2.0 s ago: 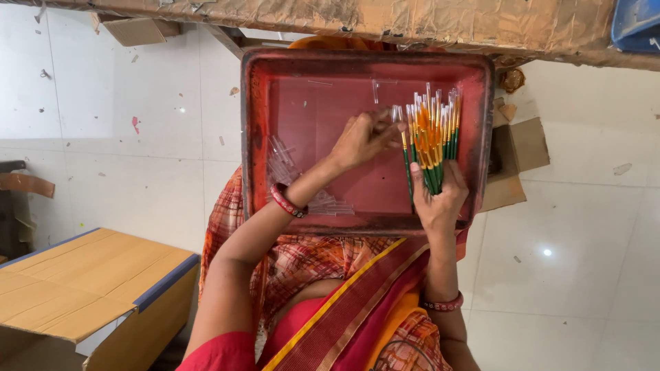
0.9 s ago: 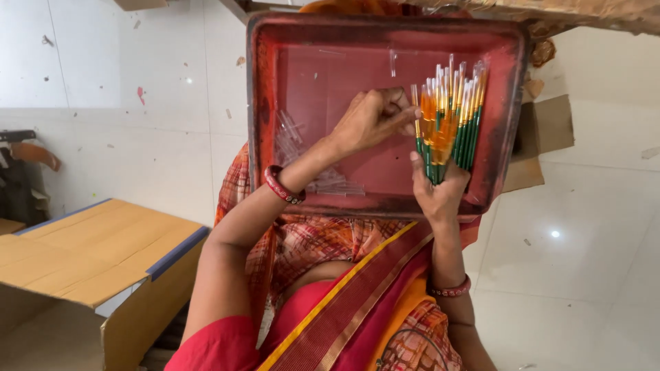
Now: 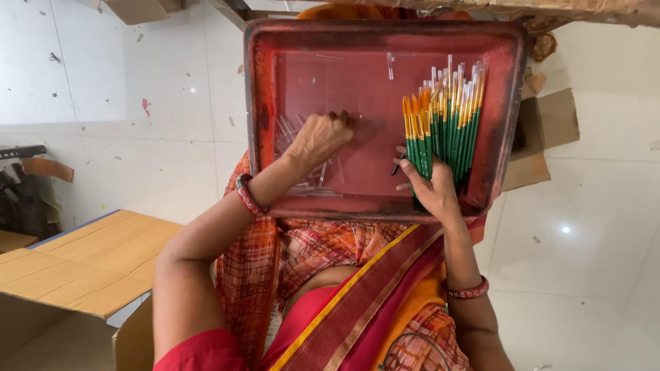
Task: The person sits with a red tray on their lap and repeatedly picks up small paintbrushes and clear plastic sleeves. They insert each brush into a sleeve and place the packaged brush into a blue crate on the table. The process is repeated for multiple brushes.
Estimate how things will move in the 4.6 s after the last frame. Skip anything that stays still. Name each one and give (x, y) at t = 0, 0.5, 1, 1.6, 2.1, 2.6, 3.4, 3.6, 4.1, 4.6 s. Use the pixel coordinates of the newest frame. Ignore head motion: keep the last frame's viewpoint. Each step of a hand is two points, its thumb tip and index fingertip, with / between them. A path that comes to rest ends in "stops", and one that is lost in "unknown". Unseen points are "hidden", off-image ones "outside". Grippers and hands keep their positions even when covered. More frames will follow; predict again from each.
bunch of green paintbrushes: (419, 144) (441, 136) (435, 113) (451, 111) (408, 119) (408, 119) (411, 120) (408, 119) (414, 124) (406, 131)
left hand: (334, 125)/(330, 123) (321, 86)/(322, 89) (336, 74)/(335, 70) (380, 109)/(387, 98) (389, 124)/(401, 118) (390, 122)/(402, 121) (393, 122)/(403, 116) (390, 121)/(402, 117) (393, 123)/(408, 115) (388, 128)/(401, 122)
right hand: (407, 160)/(404, 148) (426, 150)/(426, 135) (416, 128)/(410, 124) (420, 118)/(423, 125) (382, 142)/(398, 124) (385, 141)/(404, 125) (388, 142)/(411, 117) (387, 143)/(407, 119) (391, 139)/(419, 115) (382, 146)/(403, 125)

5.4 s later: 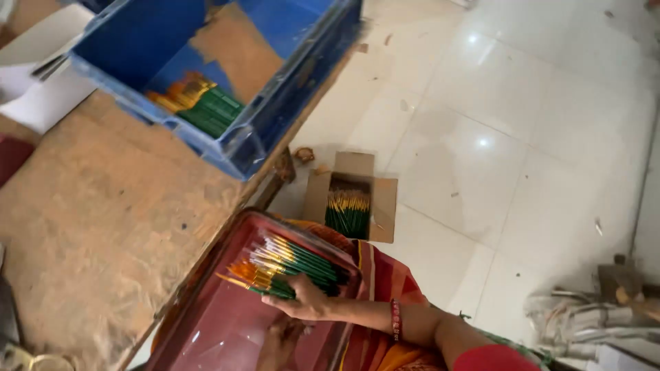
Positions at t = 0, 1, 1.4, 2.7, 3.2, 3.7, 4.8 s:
bunch of green paintbrushes: (268, 283) (339, 253) (353, 262) (355, 293) (358, 303) (350, 283) outside
handful of clear plastic sleeves: hidden (322, 318) (286, 256) (311, 265) (282, 268) (306, 274) hidden
left hand: (299, 324)/(303, 313) (324, 324)/(332, 317) (290, 266)/(298, 256) (305, 277)/(310, 268) (278, 269)/(292, 260) (312, 279)/(308, 268) (227, 282)/(228, 269)
right hand: (269, 293)/(271, 288) (322, 266)/(318, 261) (337, 281)/(334, 277) (338, 304)/(334, 296) (333, 321)/(333, 314) (340, 296)/(346, 293) outside

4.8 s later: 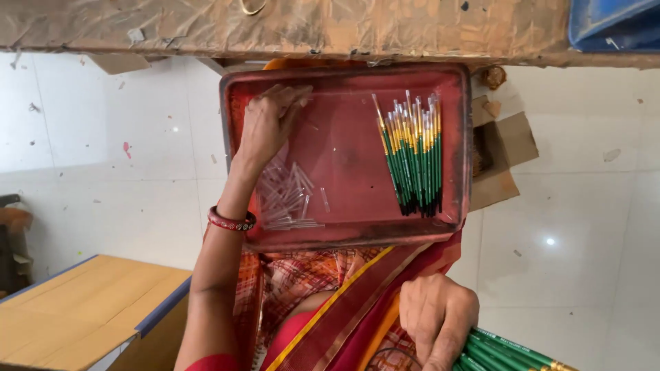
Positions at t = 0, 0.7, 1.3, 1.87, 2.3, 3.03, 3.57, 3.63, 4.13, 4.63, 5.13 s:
bunch of green paintbrushes: (500, 355) (503, 340) (502, 231) (379, 140) (403, 151) (411, 270) (452, 244) (583, 275) (490, 175) (446, 187) (438, 187)
handful of clear plastic sleeves: hidden hidden hidden hidden hidden hidden (169, 94) (167, 108) (126, 346) (388, 105) (392, 122)
left hand: (304, 100)/(310, 85) (307, 132)/(320, 131) (322, 205)/(325, 190) (312, 189)/(314, 185) (347, 164)/(351, 155) (380, 183)/(384, 171) (230, 66)/(208, 34) (7, 67)/outside (294, 182)/(271, 246) (381, 111)/(398, 104) (388, 124)/(402, 123)
right hand: (447, 366)/outside (448, 355)/(436, 365) (434, 259)/(429, 246) (370, 159)/(364, 156) (384, 169)/(378, 167) (457, 288)/(481, 287) (520, 315)/(512, 318) (484, 271)/(503, 270) (449, 184)/(448, 168) (403, 192)/(410, 189) (402, 192)/(408, 189)

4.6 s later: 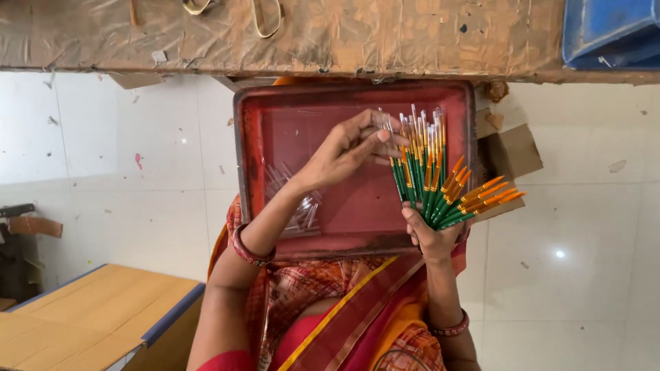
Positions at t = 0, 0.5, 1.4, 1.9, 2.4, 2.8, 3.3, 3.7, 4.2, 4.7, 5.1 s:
bunch of green paintbrushes: (449, 201) (441, 202) (444, 209) (417, 180) (434, 195) (427, 194) (436, 172) (435, 170) (423, 182) (424, 191) (421, 176)
handful of clear plastic sleeves: (388, 129) (392, 144) (385, 131) (388, 157) (379, 131) (384, 154) (380, 146) (376, 139) (372, 131) (372, 125) (381, 144)
left hand: (382, 135)/(398, 128) (389, 146)/(402, 144) (383, 133)/(398, 126) (390, 162)/(393, 148) (376, 140)/(390, 134) (387, 155)/(391, 158) (312, 175)/(309, 176) (309, 187)/(312, 184) (368, 140)/(369, 128) (367, 121)/(381, 119) (386, 146)/(387, 131)
right hand: (408, 207)/(414, 204) (406, 208)/(412, 204) (409, 212)/(415, 208) (408, 187)/(421, 183) (407, 203)/(406, 197) (401, 202)/(405, 195) (420, 177)/(429, 169) (417, 178)/(411, 174) (400, 193)/(395, 190) (398, 203)/(397, 197) (410, 179)/(418, 183)

